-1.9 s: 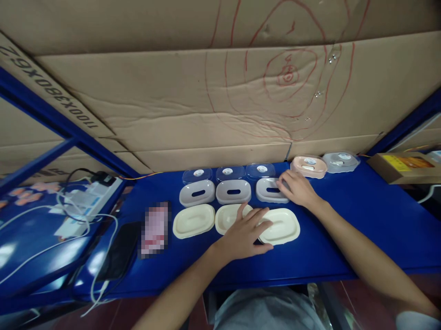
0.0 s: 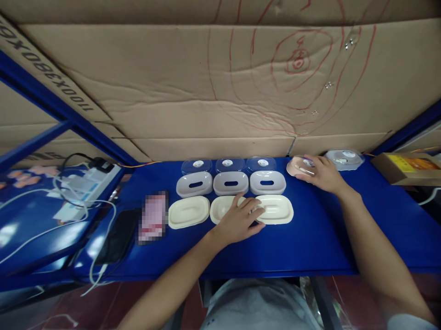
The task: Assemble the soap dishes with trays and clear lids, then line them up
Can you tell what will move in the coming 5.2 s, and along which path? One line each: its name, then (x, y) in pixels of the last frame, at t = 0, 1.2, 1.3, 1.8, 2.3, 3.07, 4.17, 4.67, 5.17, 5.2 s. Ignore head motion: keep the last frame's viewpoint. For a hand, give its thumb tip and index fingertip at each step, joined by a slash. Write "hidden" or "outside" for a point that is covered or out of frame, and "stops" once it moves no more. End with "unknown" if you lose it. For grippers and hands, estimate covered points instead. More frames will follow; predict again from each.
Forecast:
peach slotted soap tray: (303, 169) (266, 209) (266, 209) (267, 211) (259, 205) hidden (301, 180) stops
clear lid with sticker: (305, 163) (295, 167) (291, 169) (291, 163) stops
cream soap dish base: hidden (260, 226) (260, 226) (267, 229) (267, 223) (261, 208) (263, 208) (305, 197) (309, 207) (309, 207)
left hand: (263, 224)/(265, 214) (265, 232)/(253, 188) (266, 233)/(254, 189) (268, 236)/(257, 190) (261, 223)/(251, 186) (264, 224)/(256, 190) (261, 224)/(252, 189) (241, 231)/(245, 212) (214, 221)/(218, 207) (214, 222)/(218, 207)
right hand: (296, 174)/(303, 156) (288, 175)/(295, 159) (287, 179)/(291, 161) (298, 171)/(294, 163) (263, 222)/(254, 185) unknown

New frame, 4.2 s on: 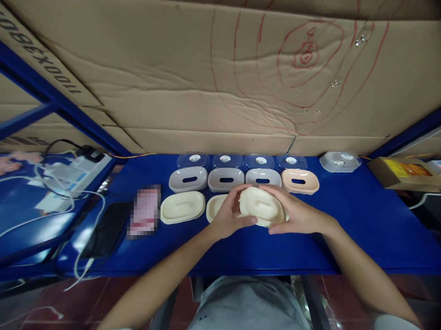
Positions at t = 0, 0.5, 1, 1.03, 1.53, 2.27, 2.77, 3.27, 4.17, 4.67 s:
cream soap dish base: (262, 206) (304, 197) (307, 207) stops
grey slotted soap tray: (340, 163) (340, 163) (340, 163) (340, 163) (340, 163) (337, 171) (335, 174) (340, 161) (252, 197) (250, 198)
clear lid with sticker: (342, 158) (342, 158) (342, 158) (342, 158) (342, 158) (340, 166) (338, 168) (342, 156) (325, 163) (322, 167)
left hand: (258, 222)/(251, 186) (237, 229)/(242, 209) (210, 217)/(214, 203) (210, 217)/(214, 203) (206, 221)/(208, 204) (230, 206)/(238, 197) (235, 204)/(243, 195) (250, 219)/(249, 183) (246, 212)/(242, 179) (243, 210)/(240, 178)
right hand: (267, 232)/(258, 186) (304, 214)/(302, 187) (309, 222)/(300, 204) (309, 221)/(300, 204) (307, 221)/(300, 209) (331, 180)/(343, 162) (331, 181)/(348, 160) (333, 171)/(353, 149) (321, 170)/(329, 153) (322, 177)/(329, 163)

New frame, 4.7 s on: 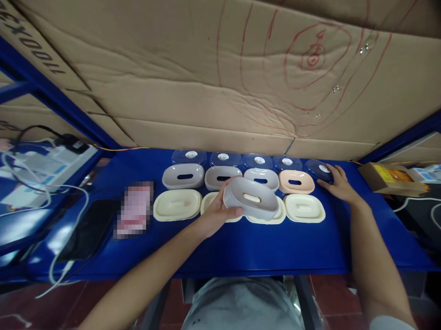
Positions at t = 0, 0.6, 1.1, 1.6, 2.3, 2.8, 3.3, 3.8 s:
grey slotted soap tray: (252, 198) (254, 201) (254, 201) (268, 206) (267, 204) (276, 192) (340, 186) (331, 183)
cream soap dish base: (252, 199) (254, 200) (254, 199) (264, 207) (262, 219) (260, 207) stops
left hand: (244, 211)/(240, 177) (246, 213)/(242, 179) (246, 211)/(242, 177) (255, 223)/(252, 188) (252, 215)/(252, 188) (250, 214)/(249, 184) (251, 216)/(251, 185) (250, 218)/(250, 184)
right hand: (317, 180)/(324, 166) (324, 174)/(335, 164) (313, 170)/(319, 156) (265, 225)/(267, 189) (269, 216)/(261, 202) (281, 203)/(271, 190) (341, 194)/(344, 179) (338, 195)/(329, 180)

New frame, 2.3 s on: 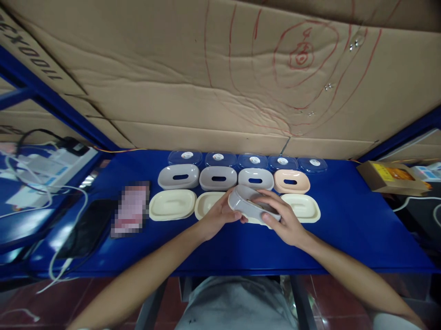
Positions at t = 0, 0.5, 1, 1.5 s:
grey slotted soap tray: (254, 204) (263, 193) (335, 186) (327, 182)
cream soap dish base: (252, 219) (250, 207) stops
right hand: (260, 216)/(253, 202) (270, 203)/(262, 190) (337, 193)/(340, 178) (334, 194)/(325, 180)

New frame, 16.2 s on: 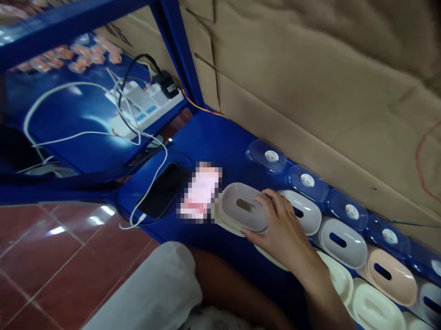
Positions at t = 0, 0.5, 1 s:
grey slotted soap tray: (245, 206) (257, 183) (268, 184)
right hand: (245, 228)/(252, 201) (253, 201)/(266, 179) (267, 205)/(281, 182)

